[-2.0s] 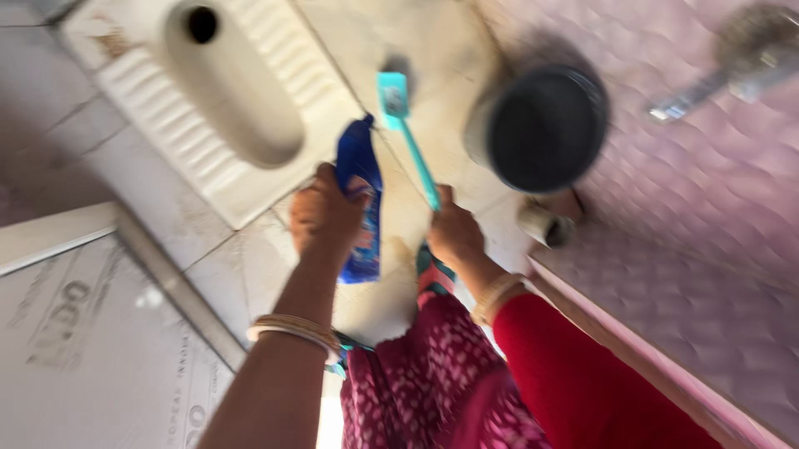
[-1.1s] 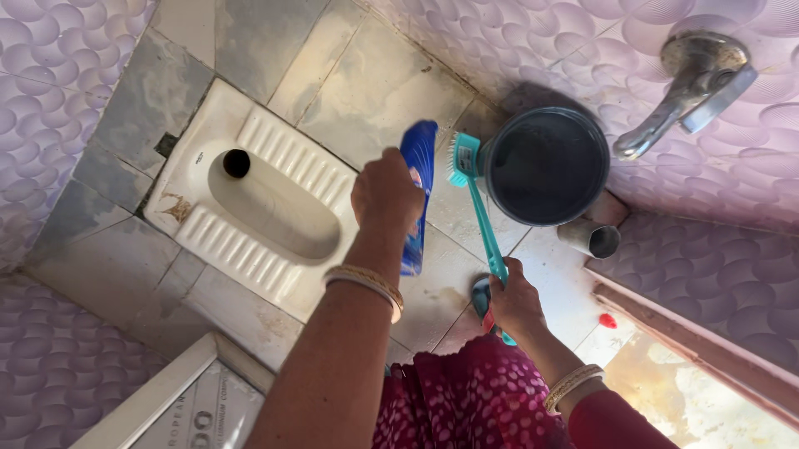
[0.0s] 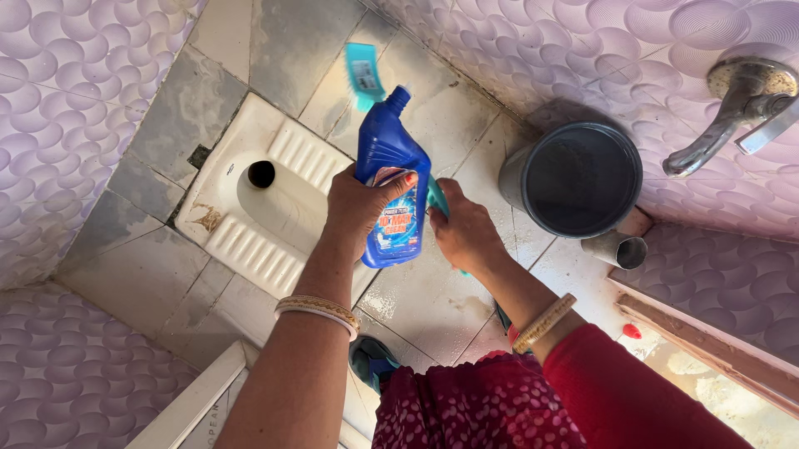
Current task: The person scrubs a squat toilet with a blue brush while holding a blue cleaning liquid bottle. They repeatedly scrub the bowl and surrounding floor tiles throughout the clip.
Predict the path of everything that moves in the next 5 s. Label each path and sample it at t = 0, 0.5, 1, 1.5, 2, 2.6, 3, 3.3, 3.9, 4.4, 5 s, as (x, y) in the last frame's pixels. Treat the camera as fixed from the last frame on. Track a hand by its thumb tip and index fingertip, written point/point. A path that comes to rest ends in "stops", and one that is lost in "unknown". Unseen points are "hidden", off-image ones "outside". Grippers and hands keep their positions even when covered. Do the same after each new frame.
blue toilet cleaner bottle: (395, 185) (382, 185) (372, 179) (362, 178) (358, 192) (356, 201) (358, 203) (357, 204) (403, 221) (379, 207) (370, 212)
turquoise toilet brush: (370, 90) (410, 156) (457, 150) (480, 155) (432, 175) (480, 171) (421, 148) (490, 165) (428, 170) (433, 184) (404, 170)
left hand: (415, 180)/(398, 172) (383, 175)/(357, 155) (366, 169)/(341, 149) (354, 156)/(332, 148) (353, 181)/(332, 167) (353, 189)/(327, 178) (359, 193)/(331, 178) (351, 192)/(327, 173) (405, 190)/(396, 184) (375, 184)/(349, 175) (364, 188)/(336, 188)
right hand: (435, 215)/(441, 193) (439, 223)/(447, 205) (468, 212)/(477, 200) (490, 210)/(499, 180) (497, 240)/(473, 203) (512, 236)/(512, 203) (466, 201)/(459, 172) (503, 226)/(514, 196) (441, 200)/(445, 194) (456, 230)/(460, 213) (465, 214)/(441, 188)

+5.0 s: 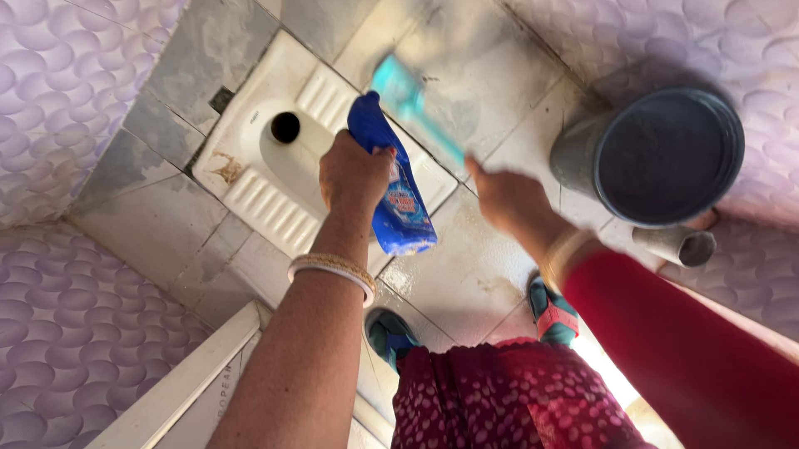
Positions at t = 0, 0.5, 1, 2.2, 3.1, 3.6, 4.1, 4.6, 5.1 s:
blue toilet cleaner bottle: (396, 177) (391, 179) (386, 183) (403, 190) (409, 187) (401, 184) (387, 186) (375, 159) (390, 137)
turquoise toilet brush: (436, 132) (467, 100) (413, 153) (499, 126) (496, 74) (422, 106) (533, 115) (476, 50) (421, 1)
left hand: (392, 150)/(360, 148) (389, 154)/(358, 149) (387, 157)/(358, 153) (405, 166)/(376, 159) (411, 165)/(383, 157) (407, 161)/(377, 153) (389, 160)/(363, 155) (375, 130)/(346, 131) (389, 107)/(358, 113)
right hand: (497, 188)/(474, 156) (505, 170)/(500, 134) (481, 197)/(455, 172) (548, 190)/(537, 158) (510, 132)/(518, 102) (475, 177)/(459, 129) (546, 166)/(550, 132) (516, 124)/(512, 82) (482, 66)/(462, 26)

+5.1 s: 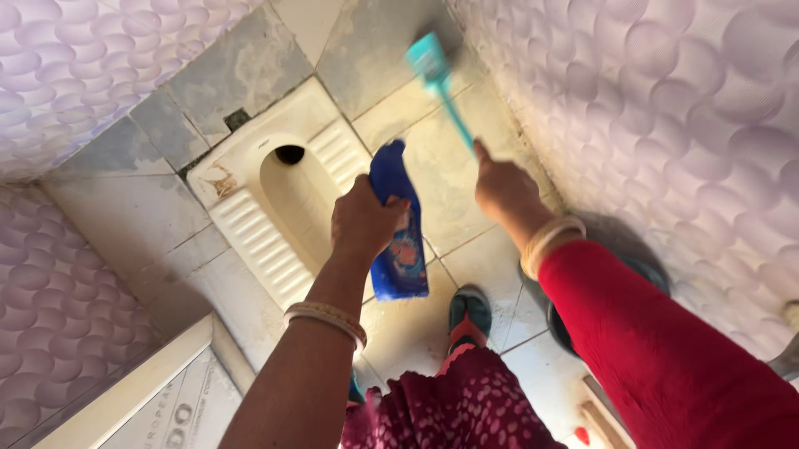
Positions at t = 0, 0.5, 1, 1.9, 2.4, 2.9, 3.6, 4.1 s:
blue toilet cleaner bottle: (398, 224) (391, 217) (366, 198) (319, 90) (277, 94) (245, 107) (193, 215) (154, 270)
turquoise toilet brush: (454, 115) (478, 129) (459, 91) (473, 69) (433, 38) (317, 94) (232, 156) (253, 118)
left hand: (406, 201)/(376, 195) (396, 191)/(368, 186) (370, 173)/(346, 171) (304, 55)/(281, 40) (267, 64)/(231, 44) (224, 76)/(189, 61) (171, 188)/(137, 190) (124, 251)/(96, 251)
right hand: (490, 183)/(482, 144) (505, 201)/(504, 155) (482, 160)/(487, 117) (471, 126)/(485, 101) (470, 96)/(465, 64) (377, 142)/(355, 108) (307, 187)/(276, 157) (312, 182)/(294, 135)

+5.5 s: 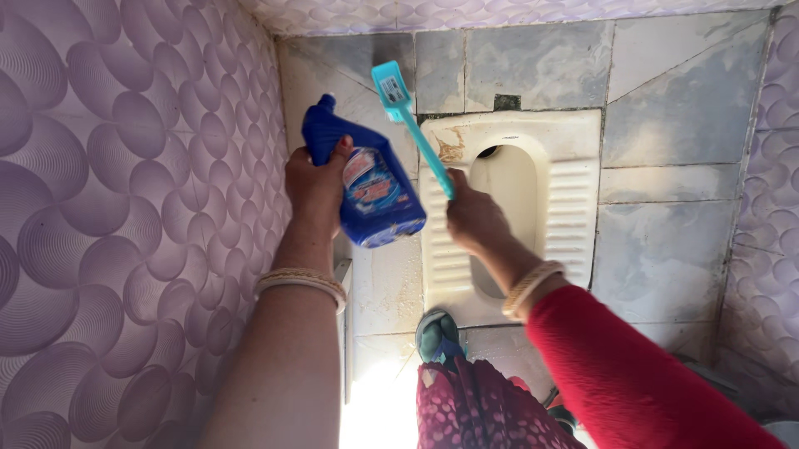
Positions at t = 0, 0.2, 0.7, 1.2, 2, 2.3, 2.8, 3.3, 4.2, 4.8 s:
blue toilet cleaner bottle: (363, 177) (350, 168) (348, 192) (326, 219) (332, 215) (327, 207) (330, 205) (338, 209) (369, 158) (360, 215)
turquoise toilet brush: (421, 141) (407, 145) (495, 124) (424, 143) (382, 157) (354, 152) (460, 118) (409, 208) (549, 126) (439, 193)
left hand: (349, 141)/(335, 150) (330, 135)/(319, 141) (323, 166)/(317, 177) (295, 189)/(283, 205) (303, 188)/(285, 202) (302, 177)/(284, 194) (310, 173)/(293, 187) (328, 177)/(302, 185) (366, 126)/(329, 129) (360, 190)/(327, 187)
right hand: (454, 201)/(449, 170) (445, 211)/(439, 176) (515, 191)/(521, 162) (486, 185)/(470, 156) (461, 173)/(461, 171) (440, 186)/(409, 160) (495, 184)/(494, 145) (473, 243)/(455, 213) (544, 192)/(552, 167) (477, 253)/(477, 222)

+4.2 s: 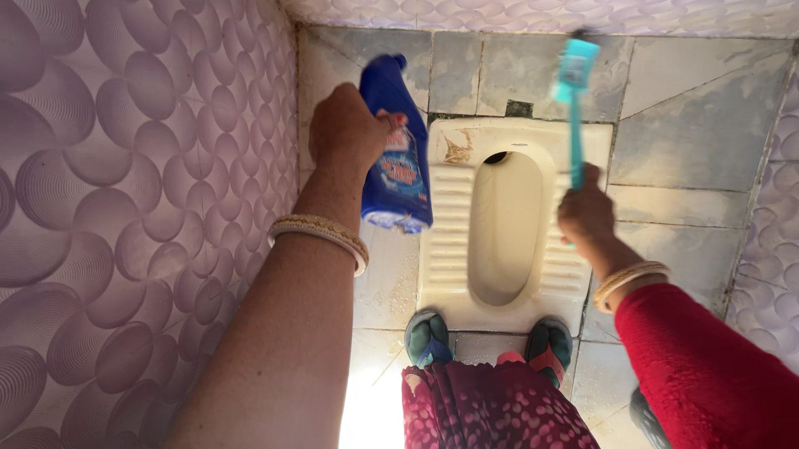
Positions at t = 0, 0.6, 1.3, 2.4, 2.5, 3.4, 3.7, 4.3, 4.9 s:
blue toilet cleaner bottle: (397, 147) (381, 204) (469, 266) outside outside outside (593, 445) (573, 369) (564, 353)
turquoise toilet brush: (576, 130) (460, 188) (503, 240) outside outside outside outside (611, 393) (659, 376)
left hand: (399, 113)/(359, 112) (384, 179)/(349, 172) (481, 243)/(454, 232) outside/(634, 405) outside/(644, 420) outside/(624, 413) (623, 437)/(615, 389) (590, 365)/(582, 322) (578, 346)/(570, 312)
right hand: (563, 197)/(572, 172) (494, 252)/(495, 220) (507, 291)/(513, 265) outside outside outside outside outside (601, 430)/(632, 404)

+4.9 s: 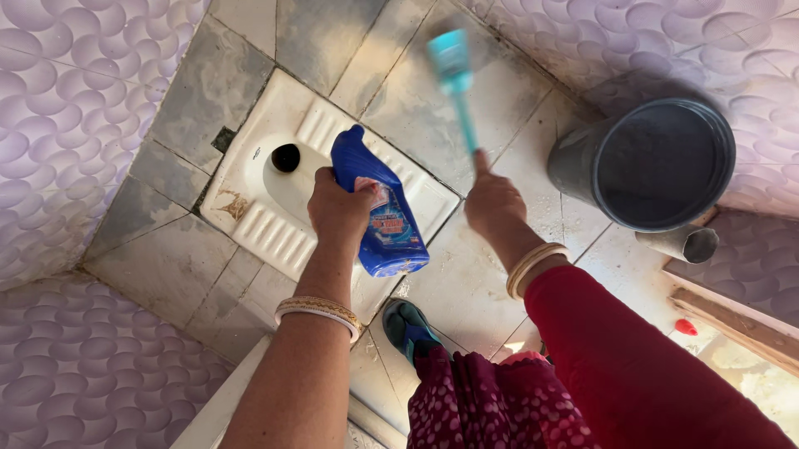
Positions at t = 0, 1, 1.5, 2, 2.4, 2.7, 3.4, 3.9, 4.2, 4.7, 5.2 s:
blue toilet cleaner bottle: (380, 203) (387, 235) (380, 267) (378, 270) (374, 271) (375, 257) (372, 256) (375, 256) (368, 268) (370, 272) (357, 232)
turquoise toilet brush: (464, 117) (434, 170) (404, 193) (424, 197) (446, 206) (386, 166) (364, 146) (372, 166) (437, 223) (399, 190) (395, 188)
left hand: (375, 189)/(346, 178) (378, 217)/(352, 211) (369, 256)/(342, 252) (368, 257)/(340, 257) (364, 260)/(339, 255) (364, 246)/(339, 242) (364, 246)/(339, 241) (362, 243)/(338, 238) (356, 251)/(336, 249) (355, 254)/(334, 251) (343, 228)/(324, 218)
right hand: (485, 197)/(485, 152) (498, 224)/(468, 191) (482, 230)/(446, 204) (495, 226)/(461, 207) (528, 246)/(488, 221) (458, 202)/(428, 182) (445, 181)/(412, 161) (448, 202)/(421, 180) (522, 253)/(478, 232) (479, 212)/(440, 195) (472, 212)/(437, 193)

